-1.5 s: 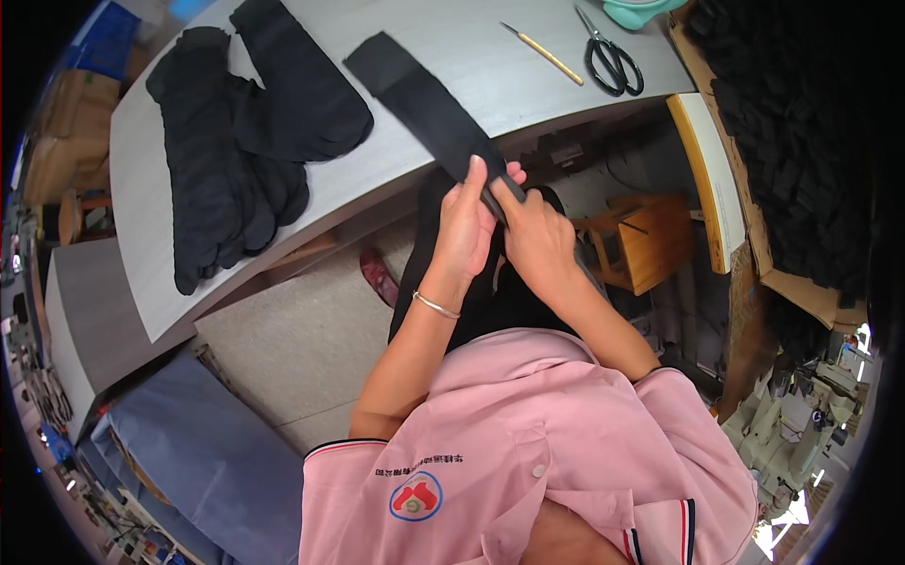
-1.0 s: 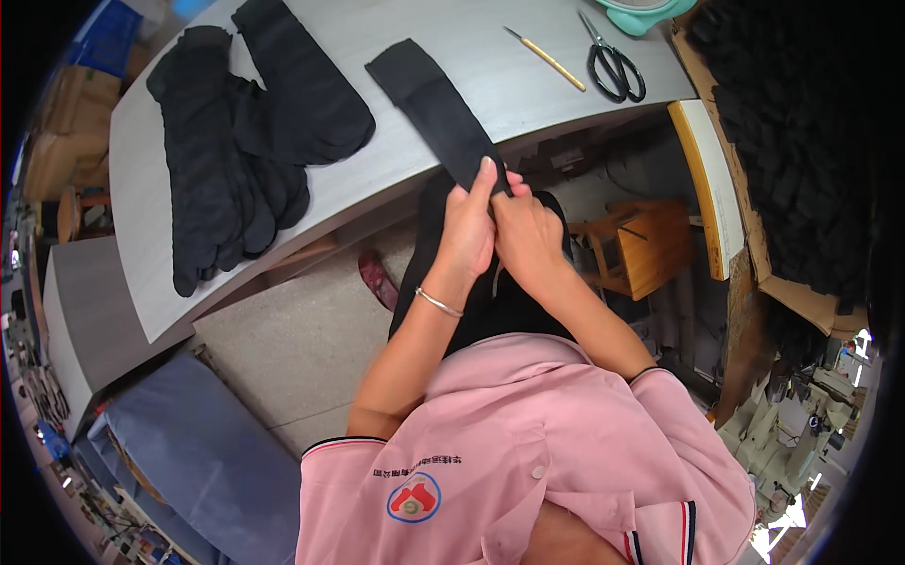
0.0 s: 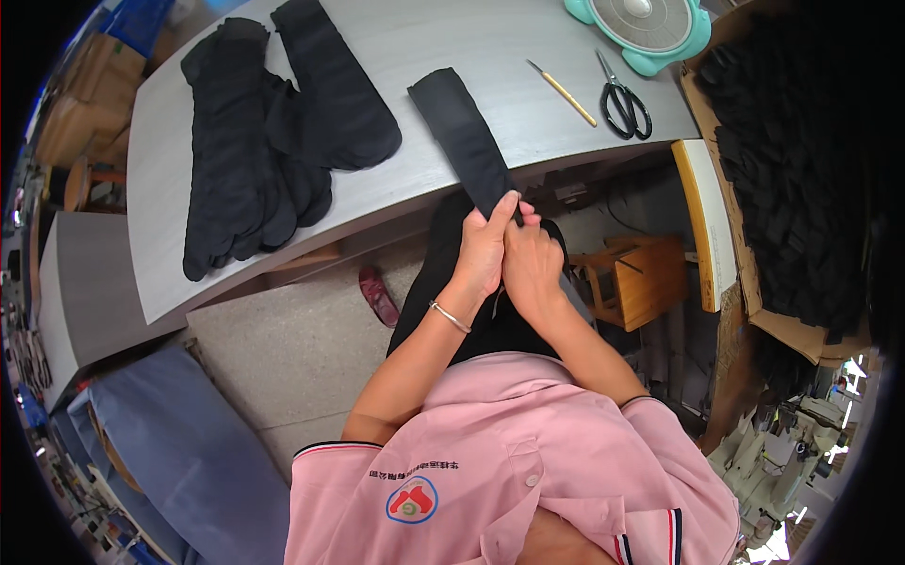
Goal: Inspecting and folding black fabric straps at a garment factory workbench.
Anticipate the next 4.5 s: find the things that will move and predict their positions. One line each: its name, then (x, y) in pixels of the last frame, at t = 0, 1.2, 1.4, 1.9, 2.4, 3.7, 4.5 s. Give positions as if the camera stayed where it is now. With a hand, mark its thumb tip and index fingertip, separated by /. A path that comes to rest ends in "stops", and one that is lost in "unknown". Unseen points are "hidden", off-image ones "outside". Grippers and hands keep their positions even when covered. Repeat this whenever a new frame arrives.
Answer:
black fabric strap sleeve: (467, 141) (460, 142) (453, 152) (451, 155) (451, 150) (489, 151) (495, 156)
gray foam insert strip: (573, 294) (565, 282) (513, 240) (504, 237) (496, 247) (504, 283) (516, 293)
left hand: (505, 189)/(517, 196) (495, 184)/(515, 197) (489, 184)/(512, 197) (490, 178)/(505, 186) (484, 189)/(502, 194) (513, 197)/(527, 207) (461, 207)/(524, 213)
right hand: (511, 242)/(505, 220) (505, 234)/(498, 200) (515, 266)/(503, 216) (509, 264)/(499, 211) (490, 267)/(493, 219) (475, 74)/(492, 95) (476, 72)/(493, 93)

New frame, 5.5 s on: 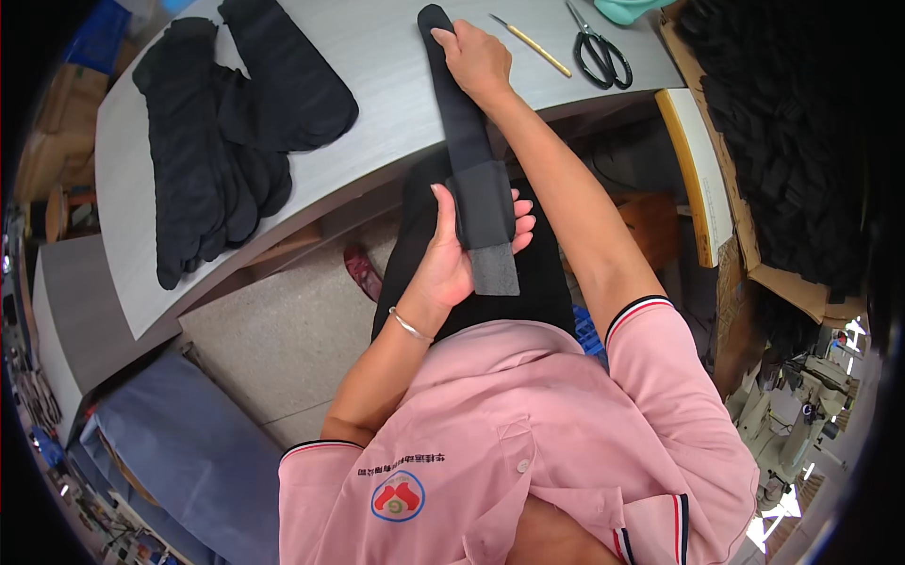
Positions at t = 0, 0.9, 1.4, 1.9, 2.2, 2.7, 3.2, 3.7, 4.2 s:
black fabric strap sleeve: (467, 134) (467, 146) (465, 147) (449, 159) (454, 154) (409, 114) (457, 88) (477, 133) (506, 149)
left hand: (429, 185)/(513, 193) (505, 205)/(514, 205) (486, 195)/(510, 197) (481, 303)/(497, 300) (460, 260)/(447, 241) (450, 211)/(449, 205) (483, 191)/(468, 151) (464, 63)/(445, 32) (448, 49)/(421, 36)
right hand: (432, 32)/(456, 47) (430, 31)/(448, 36) (430, 13)/(445, 20) (433, 3)/(447, 12) (433, 5)/(450, 13) (443, 173)/(464, 177) (485, 193)/(499, 225) (528, 241)/(539, 266) (558, 267)/(577, 284)

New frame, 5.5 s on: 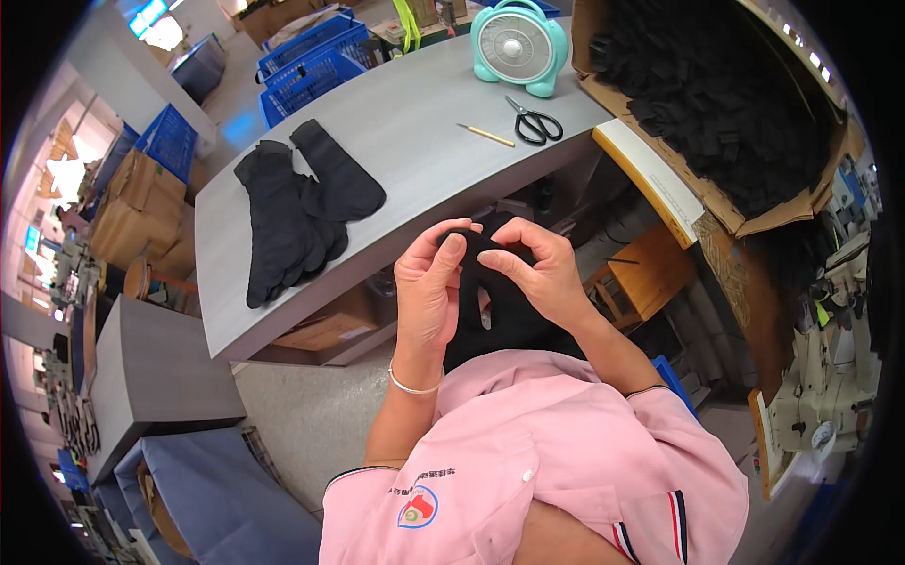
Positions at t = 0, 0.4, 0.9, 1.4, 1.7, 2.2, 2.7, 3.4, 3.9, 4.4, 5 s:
black fabric strap sleeve: (488, 261) (470, 230) (422, 197) (435, 209) (457, 212) (490, 218) (468, 220) (464, 210) (453, 212) (442, 214) (437, 200)
wooden-handled awl: (486, 134) (486, 134) (449, 142) (446, 159) (472, 158) (513, 160) (505, 181) hidden hidden hidden hidden
left hand: (459, 239)/(462, 218) (409, 200)/(417, 191) (381, 186)/(389, 177) (409, 201)/(408, 185) (429, 204)/(430, 186) (463, 206)/(465, 191) (454, 212)/(451, 201) (418, 151)/(425, 154) (426, 142)/(394, 128) (447, 159)/(417, 141) (443, 210)/(449, 214)
right hand: (487, 254)/(494, 250) (470, 149)/(475, 143) (454, 147)/(450, 142) (428, 182)/(411, 168) (451, 183)/(436, 169) (488, 184)/(483, 179) (473, 196)/(461, 184) (441, 198)/(452, 212) (455, 226)/(460, 237) (466, 264)/(471, 273) (474, 252)/(479, 262)

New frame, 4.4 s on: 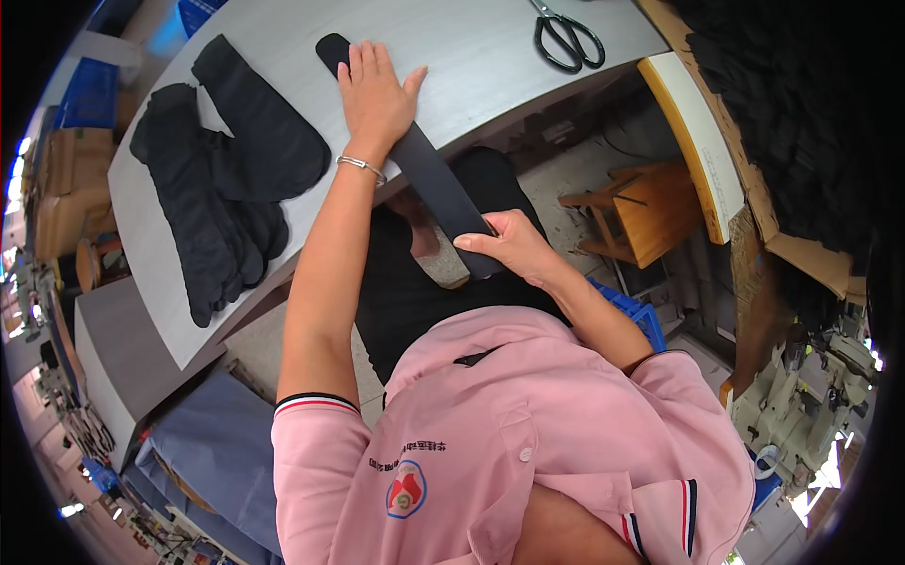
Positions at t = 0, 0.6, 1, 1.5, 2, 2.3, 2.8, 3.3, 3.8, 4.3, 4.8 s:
black fabric strap sleeve: (420, 162) (413, 156) (409, 149) (419, 148) (426, 148) (428, 146) (418, 143) (428, 148) (403, 152) (407, 163) (536, 236)
wooden-handled awl: hidden hidden (555, 293) (556, 302) (518, 286) (504, 269) hidden hidden hidden hidden hidden
left hand: (425, 70)/(377, 42) (424, 177)/(432, 170) (408, 148)/(443, 147) (414, 149)/(449, 148) (429, 153)/(461, 149) (439, 158)/(469, 153) (461, 169)/(480, 165) (481, 175)/(494, 174) (472, 191)/(481, 187) (439, 168)/(439, 159) (506, 175)/(524, 177)
right hand: (456, 245)/(461, 250) (470, 240)/(475, 246) (516, 257)/(522, 233) (519, 258)/(532, 239) (485, 262)/(503, 241) (473, 266)/(485, 251) (478, 234)/(477, 214) (509, 244)/(513, 232) (538, 239)/(545, 242) (521, 270)/(537, 284) (558, 279)/(561, 251)

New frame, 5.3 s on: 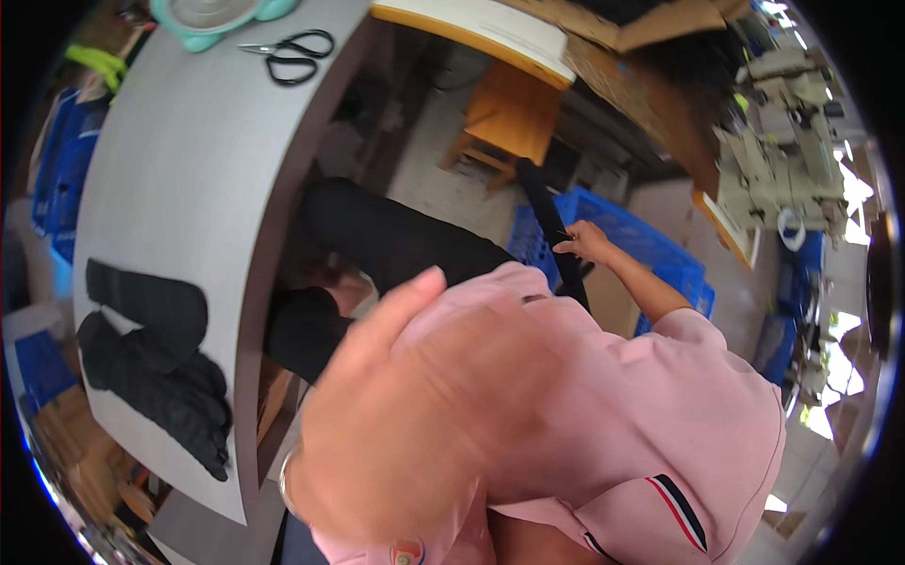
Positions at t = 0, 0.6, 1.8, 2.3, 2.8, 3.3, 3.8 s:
gray foam insert strip: hidden hidden hidden hidden outside (302, 278) (295, 240)
left hand: (528, 383)/(560, 309) outside/(519, 556) (229, 285)/(222, 280) (226, 286)/(222, 286) (253, 278)/(237, 268) (253, 282)/(252, 265) (332, 243)/(336, 230)
right hand: (561, 254)/(569, 252) (555, 244)/(559, 228) outside outside (465, 64)/(471, 68) (444, 254)/(426, 239) (276, 238)/(255, 219)

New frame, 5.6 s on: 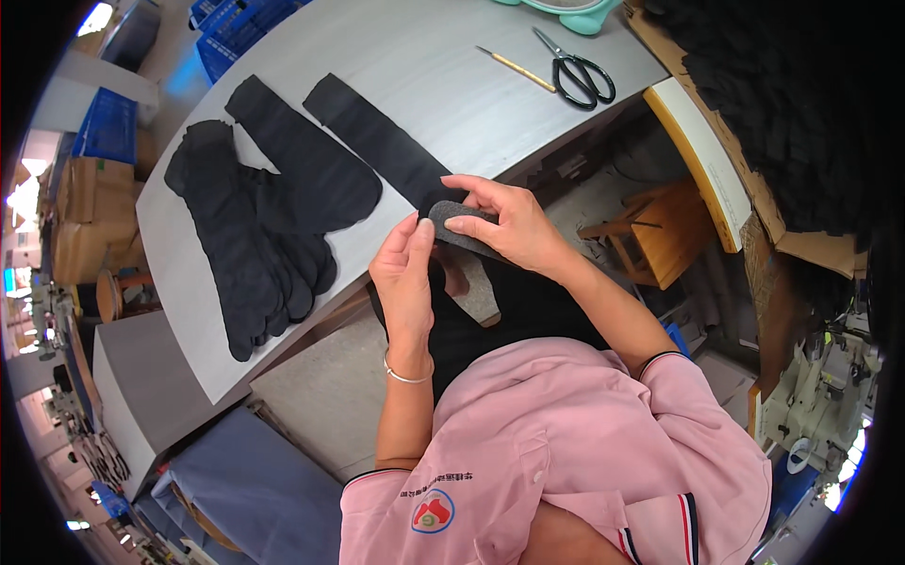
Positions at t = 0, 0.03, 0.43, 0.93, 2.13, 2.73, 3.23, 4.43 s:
gray foam insert strip: (474, 232) (472, 233) (469, 240) (469, 244) (497, 261) (506, 266) (503, 271) (515, 245)
black fabric strap sleeve: (385, 147) (383, 147) (383, 147) (397, 151) (408, 165) (413, 164) (412, 167) (420, 165)
left hand: (424, 225)/(423, 209) (426, 226)/(424, 210) (434, 236)/(427, 218) (430, 236)/(425, 222) (457, 248)/(463, 244) (470, 247)/(472, 246) (464, 244)/(468, 250) (495, 234)/(489, 234)
right hand: (458, 223)/(448, 183) (456, 226)/(446, 185) (450, 228)/(441, 197) (445, 234)/(446, 215) (475, 252)/(488, 227) (485, 256)/(489, 250) (484, 260)/(491, 255) (505, 234)/(507, 222)

